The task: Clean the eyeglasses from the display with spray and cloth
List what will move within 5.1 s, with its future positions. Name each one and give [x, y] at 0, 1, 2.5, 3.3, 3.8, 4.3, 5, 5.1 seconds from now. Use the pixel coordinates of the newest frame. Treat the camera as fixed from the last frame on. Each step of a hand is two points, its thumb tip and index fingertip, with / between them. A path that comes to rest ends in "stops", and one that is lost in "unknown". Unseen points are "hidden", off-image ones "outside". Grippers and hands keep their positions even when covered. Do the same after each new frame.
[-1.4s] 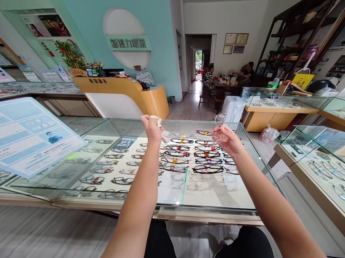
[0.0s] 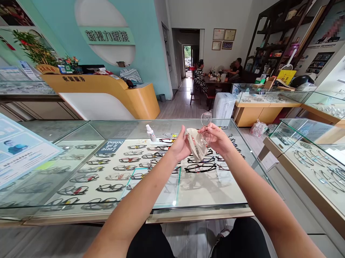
beige cleaning cloth: [196, 143] [197, 141] [199, 145] [203, 146] [197, 142] [197, 143] [194, 138] [192, 139]
clear-framed eyeglasses: [205, 127] [208, 126] [202, 126] [205, 127] [204, 128] [204, 127] [200, 129] [197, 128]
left hand: [189, 124]/[199, 134] [195, 129]/[200, 130] [207, 139]/[204, 137] [208, 144]/[209, 142] [200, 133]/[200, 142] [204, 137]/[203, 140] [187, 126]/[195, 132] [186, 125]/[194, 130]
right hand: [207, 127]/[209, 131] [208, 125]/[211, 129] [203, 130]/[204, 133] [205, 128]/[208, 133] [202, 131]/[203, 137] [203, 130]/[204, 136] [202, 131]/[202, 135] [199, 133]/[200, 136]

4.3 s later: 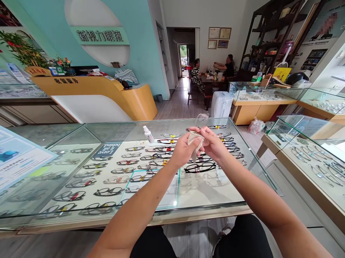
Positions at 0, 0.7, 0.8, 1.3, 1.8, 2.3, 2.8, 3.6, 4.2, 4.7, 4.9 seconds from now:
beige cleaning cloth: [196, 143] [192, 138] [190, 139] [186, 141] [189, 137] [189, 147] [188, 145] [187, 146] [184, 137] [184, 136] [182, 135]
clear-framed eyeglasses: [202, 127] [198, 129] [195, 128] [192, 136] [193, 139] [192, 139] [193, 140] [192, 140] [194, 131] stops
left hand: [202, 137]/[201, 139] [185, 126]/[193, 132] [183, 125]/[192, 130] [185, 125]/[189, 133] [198, 137]/[193, 130] [188, 127]/[188, 137] [196, 135]/[189, 138] [185, 126]/[186, 138] [174, 121]/[183, 119] [175, 120]/[183, 114] [172, 119]/[180, 113]
right hand: [201, 130]/[202, 136] [200, 130]/[200, 135] [197, 133]/[198, 136] [193, 140]/[197, 144] [195, 138]/[198, 142] [193, 142]/[196, 146] [193, 142]/[195, 147] [192, 142]/[195, 147] [193, 137]/[196, 140] [190, 144]/[189, 145] [190, 148]/[190, 149]

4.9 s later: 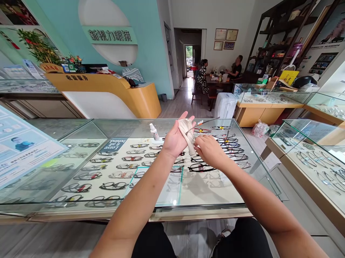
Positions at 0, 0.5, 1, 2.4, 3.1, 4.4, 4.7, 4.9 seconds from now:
beige cleaning cloth: [188, 133] [198, 134] [185, 132] [162, 98] [171, 93] [166, 90] stops
clear-framed eyeglasses: [198, 131] [203, 130] [208, 124] [206, 77] [209, 72] [203, 77] stops
left hand: [179, 118]/[187, 111] [195, 126]/[201, 121] [191, 125]/[193, 125] [199, 91]/[163, 65] [199, 85]/[181, 69] [198, 85]/[177, 72] [194, 86]/[175, 71] [195, 87]/[177, 73]
right hand: [195, 147]/[195, 148] [196, 141]/[197, 143] [213, 125]/[214, 129] [218, 94]/[248, 55] [227, 84]/[238, 60] [221, 90]/[232, 75] [221, 88]/[228, 76] [220, 89]/[224, 77]

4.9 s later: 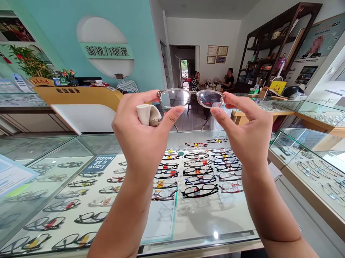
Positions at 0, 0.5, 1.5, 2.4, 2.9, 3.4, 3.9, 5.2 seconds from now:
beige cleaning cloth: [148, 115] [151, 115] [152, 116] [155, 116] [156, 116] [154, 113] [158, 113] [153, 122]
left hand: [184, 107]/[163, 94] [183, 107]/[167, 98] [185, 107]/[168, 97] [186, 109]/[169, 103] [185, 108]/[166, 103] [184, 109]/[169, 99] [188, 109]/[173, 99] [189, 111]/[151, 86]
right hand: [213, 109]/[217, 96] [217, 109]/[221, 96] [218, 111]/[226, 96] [218, 111]/[221, 99] [215, 113]/[217, 103] [215, 111]/[219, 95] [213, 111]/[222, 84] [235, 98]/[225, 92]

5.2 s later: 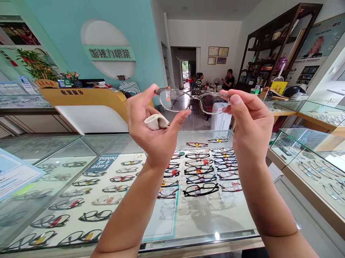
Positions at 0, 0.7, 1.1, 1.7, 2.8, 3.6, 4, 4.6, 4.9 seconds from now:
beige cleaning cloth: [156, 122] [156, 122] [159, 122] [162, 122] [177, 144] [163, 122] [165, 122] [166, 123] [176, 130]
clear-framed eyeglasses: [194, 101] [195, 102] [196, 101] [198, 100] [210, 97] [222, 147] stops
dark round-framed eyeglasses with yellow tag: [218, 140] [218, 140] [218, 140] [218, 140] [218, 140] [218, 140] [218, 140] [216, 140] [216, 131]
left hand: [190, 112]/[155, 88] [193, 109]/[159, 98] [190, 108]/[165, 98] [188, 107]/[167, 98] [186, 99]/[187, 114] [184, 122]/[174, 129] [185, 123]/[175, 128] [188, 124]/[177, 130] [195, 131]/[185, 136]
right hand: [234, 99]/[224, 93] [232, 97]/[222, 96] [231, 99]/[220, 100] [234, 98]/[219, 99] [217, 114]/[214, 112] [224, 145]/[224, 146] [224, 145]/[222, 147] [220, 139]/[218, 139] [220, 132]/[218, 131]

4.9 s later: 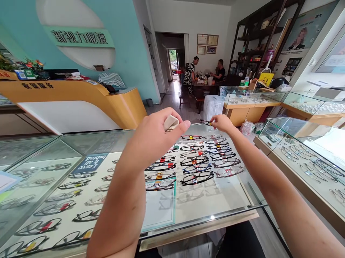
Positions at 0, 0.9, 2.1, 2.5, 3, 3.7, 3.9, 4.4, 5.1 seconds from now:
beige cleaning cloth: [171, 123] [177, 149] [175, 161] [171, 158] [170, 158] [173, 160] [174, 161] [174, 162] [151, 153]
dark round-framed eyeglasses with yellow tag: [209, 123] [191, 147] [197, 146] [194, 146] [194, 144] [196, 144] [198, 144] [208, 135] [219, 137]
left hand: [190, 123]/[180, 129] [194, 145]/[188, 140] [185, 142]/[184, 137] [162, 132]/[169, 132] [161, 131]/[172, 129] [172, 135]/[177, 129] [179, 140]/[180, 130] [177, 136]/[175, 132] [143, 139]/[138, 138]
right hand: [213, 124]/[211, 124] [195, 144]/[189, 145] [197, 144]/[200, 145] [197, 146]/[201, 147] [198, 144]/[201, 146] [200, 143]/[202, 145] [201, 141]/[203, 143] [208, 131]/[209, 133] [220, 129]/[220, 131]

